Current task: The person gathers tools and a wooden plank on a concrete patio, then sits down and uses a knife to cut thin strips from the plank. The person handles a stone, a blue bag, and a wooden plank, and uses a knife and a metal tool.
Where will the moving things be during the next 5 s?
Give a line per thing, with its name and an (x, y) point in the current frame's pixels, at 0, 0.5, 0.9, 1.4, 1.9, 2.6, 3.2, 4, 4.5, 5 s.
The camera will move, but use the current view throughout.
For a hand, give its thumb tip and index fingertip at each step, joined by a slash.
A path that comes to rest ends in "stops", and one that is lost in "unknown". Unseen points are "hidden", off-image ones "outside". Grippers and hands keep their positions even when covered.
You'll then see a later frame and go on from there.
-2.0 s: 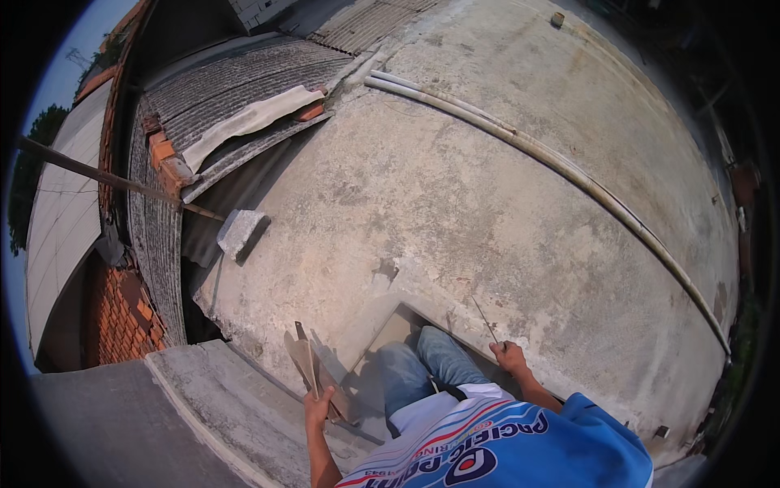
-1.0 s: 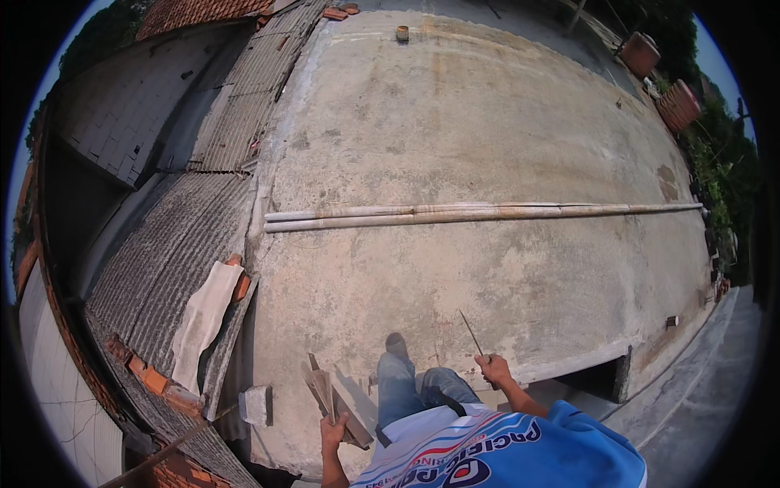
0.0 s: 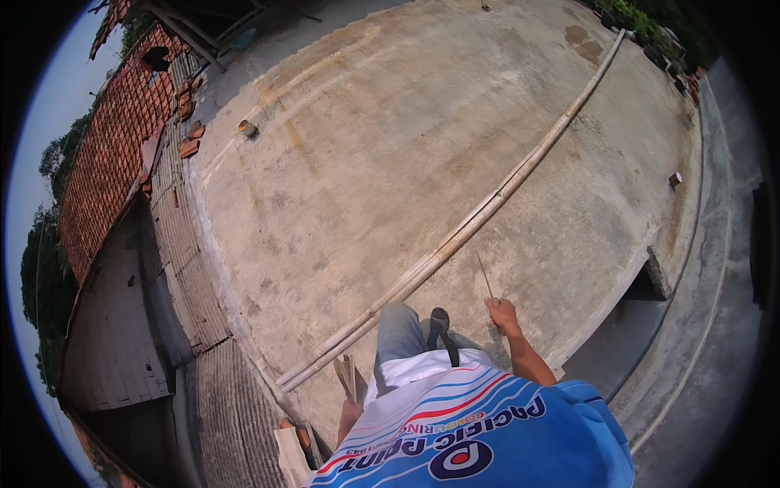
knife with wooden handle: (487, 283) (499, 234) (502, 216) (487, 82) (477, 45) (488, 10) outside outside outside outside
dark hand saw: hidden hidden (344, 156) hidden hidden hidden hidden hidden hidden outside
short brown wooden plank: (352, 381) (351, 247) (345, 167) (371, 108) (389, 68) (407, 7) outside outside outside outside
bunch of short bamboo strips: (352, 378) (345, 246) (344, 151) (370, 107) (388, 54) (407, 7) outside outside outside outside
left hand: (363, 398)/(362, 402) (351, 265)/(352, 273) (349, 164)/(346, 171) (377, 115)/(374, 123) (381, 75)/(378, 82) (412, 7)/(409, 12) outside outside outside outside
right hand: (486, 298)/(491, 310) (495, 245)/(499, 260) (486, 224)/(494, 236) (487, 85)/(492, 94) (479, 47)/(482, 53) (486, 12)/(488, 16) outside outside outside outside

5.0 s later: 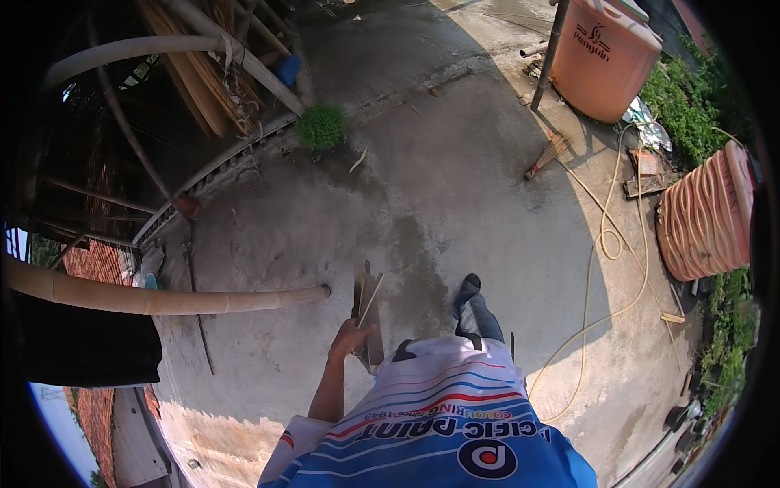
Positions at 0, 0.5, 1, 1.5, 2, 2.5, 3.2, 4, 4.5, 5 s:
knife with wooden handle: (512, 346) (546, 181) (523, 176) (482, 58) (414, 14) outside outside (372, 18) (381, 26) (390, 28)
dark hand saw: (369, 311) (377, 194) (388, 89) (421, 44) (395, 35) (372, 12) (348, 11) (361, 25) (366, 33) (368, 34)
machete with black handle: hidden (371, 167) (386, 61) (375, 32) (366, 13) outside (357, 9) (354, 15) (359, 24) (367, 23)
short brown wooden plank: (372, 335) (388, 223) (393, 109) (427, 56) (413, 38) (380, 16) (368, 8) (376, 28) stops
bunch of short bamboo strips: (369, 301) (382, 181) (396, 77) (413, 25) (395, 5) outside outside (355, 9) (359, 20) (364, 20)
left hand: (374, 328)/(368, 326) (393, 202)/(383, 212) (401, 81)/(392, 89) (428, 32)/(425, 44) (411, 19)/(411, 29) outside/(374, 8) (348, 2)/(350, 4) (358, 21)/(359, 21) (363, 31)/(365, 31) (370, 30)/(371, 31)
right hand: (506, 365)/(505, 372) (539, 200)/(545, 206) (526, 197)/(527, 205) (480, 68)/(484, 74) (415, 15)/(418, 26) (375, 0)/(379, 9) outside/(364, 2) (371, 21)/(378, 20) (380, 29)/(387, 28) (389, 32)/(395, 30)

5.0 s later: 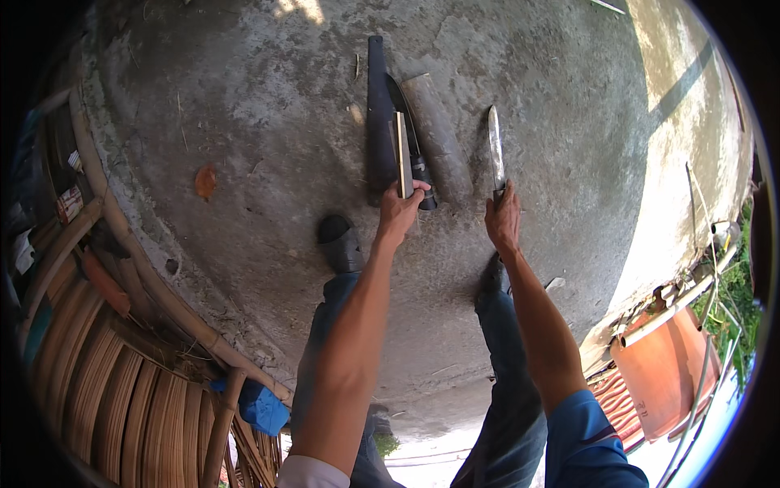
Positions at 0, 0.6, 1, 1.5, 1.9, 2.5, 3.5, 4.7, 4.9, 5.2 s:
bunch of short bamboo strips: (402, 155) (413, 169) (425, 192) (365, 217) (365, 217) hidden hidden hidden hidden hidden
left hand: (419, 191)/(422, 190) (406, 190)/(408, 200) (399, 244)/(391, 240) (293, 359)/(321, 346) (264, 398)/(287, 382) (117, 236)/(157, 222) unknown
right hand: (489, 201)/(510, 181) (417, 199)/(408, 209) (443, 214)/(455, 203) (469, 303)/(471, 307) (359, 248)/(368, 247) (498, 102)/(471, 157) unknown

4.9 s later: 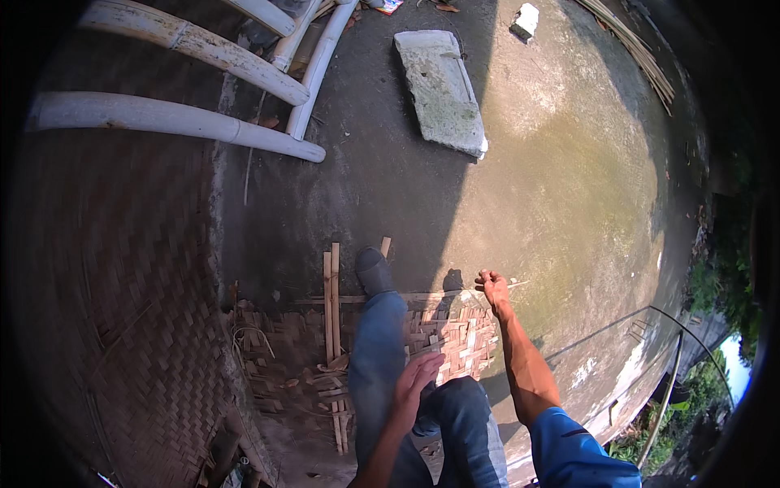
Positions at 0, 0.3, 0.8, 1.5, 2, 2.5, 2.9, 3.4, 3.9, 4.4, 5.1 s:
large white stone-like slab: (440, 93) (440, 93) (437, 95) (420, 97) (407, 88) (429, 188) (455, 275) (478, 298) (468, 308) (457, 301) (514, 250)
left hand: (426, 366)/(436, 355) (433, 318)/(441, 314) (481, 261)/(487, 264) (475, 267)/(479, 266) (448, 294)/(455, 288) (313, 383)/(336, 369) (339, 465)/(350, 456) (395, 483)/(401, 470) (378, 466)/(386, 455) (369, 459)/(377, 447) (441, 442)/(423, 435)
right hand: (482, 268)/(478, 273) (481, 170)/(484, 181) (477, 135)/(476, 150) (446, 143)/(446, 164) (429, 126)/(432, 143) (474, 264)/(509, 226) (500, 320)/(530, 281) (532, 309)/(532, 280) (494, 320)/(487, 298) (501, 320)/(504, 288) (556, 224)/(560, 209)

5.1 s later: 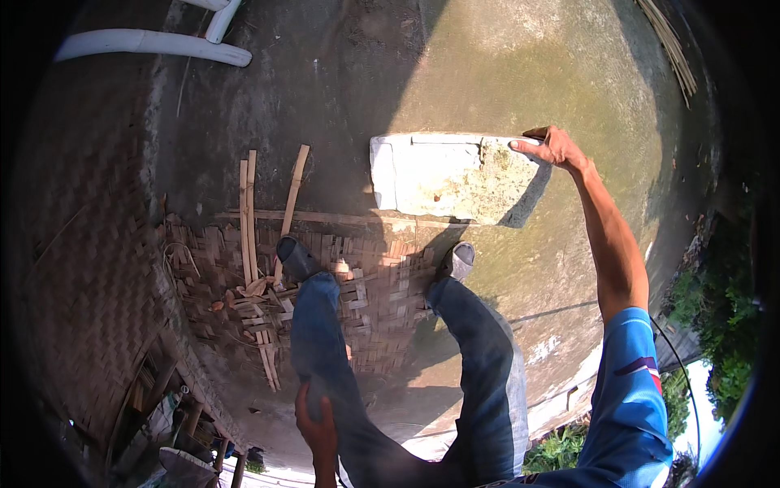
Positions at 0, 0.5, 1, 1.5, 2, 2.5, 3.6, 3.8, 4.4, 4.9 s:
large white stone-like slab: (457, 178) (436, 165) stops
small broken white slab chunk: hidden (518, 159) (518, 159) (515, 159) (525, 170) (542, 177) (505, 157) (502, 158) (505, 156) (509, 152)
left hand: (326, 400)/(308, 387) (329, 394)/(311, 381) (336, 376)/(325, 364) (332, 380)/(326, 370) (335, 380)/(333, 371) (337, 376)/(336, 367) (330, 377)/(330, 368) stops
right hand: (513, 150)/(526, 138) (494, 172)/(502, 170) (498, 207)/(521, 197) (482, 149)/(532, 140) (524, 180)/(540, 174) (562, 191)/(559, 193) (515, 167)/(515, 176) (512, 167)/(509, 172) (516, 169)/(505, 170) (527, 163)/(514, 164)

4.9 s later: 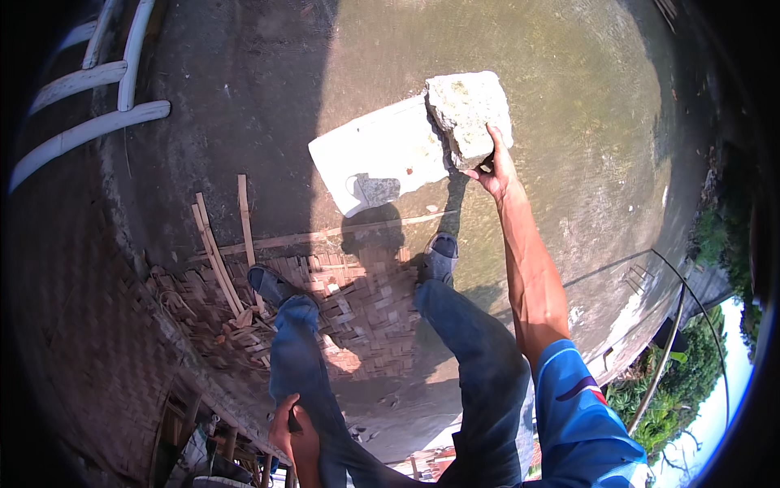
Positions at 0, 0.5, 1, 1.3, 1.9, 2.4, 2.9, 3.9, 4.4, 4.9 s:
large white stone-like slab: (378, 155) (378, 155) (378, 155) (378, 155) (378, 155) (378, 155) (382, 151) (319, 196) (371, 202) (362, 241)
small broken white slab chunk: (469, 117) (520, 231) (462, 263) (284, 313) (279, 305) (310, 287) (360, 272) stops
left hand: (296, 408)/(295, 399) (289, 402)/(292, 395) (327, 387)/(330, 375) (284, 324)/(323, 314) (303, 301)/(305, 301) (295, 262)/(278, 261) (339, 195)/(315, 179) (262, 240)/(271, 247) (329, 213)/(304, 225) (345, 263)/(318, 259)
right hand: (494, 125)/(484, 129) (528, 234)/(543, 234) (472, 309)/(496, 264) (352, 342)/(312, 311) (319, 345)/(293, 315) (349, 308)/(352, 263) (399, 237)/(402, 223) (318, 209)/(344, 168) (447, 200)/(435, 202) (413, 202)/(447, 206)

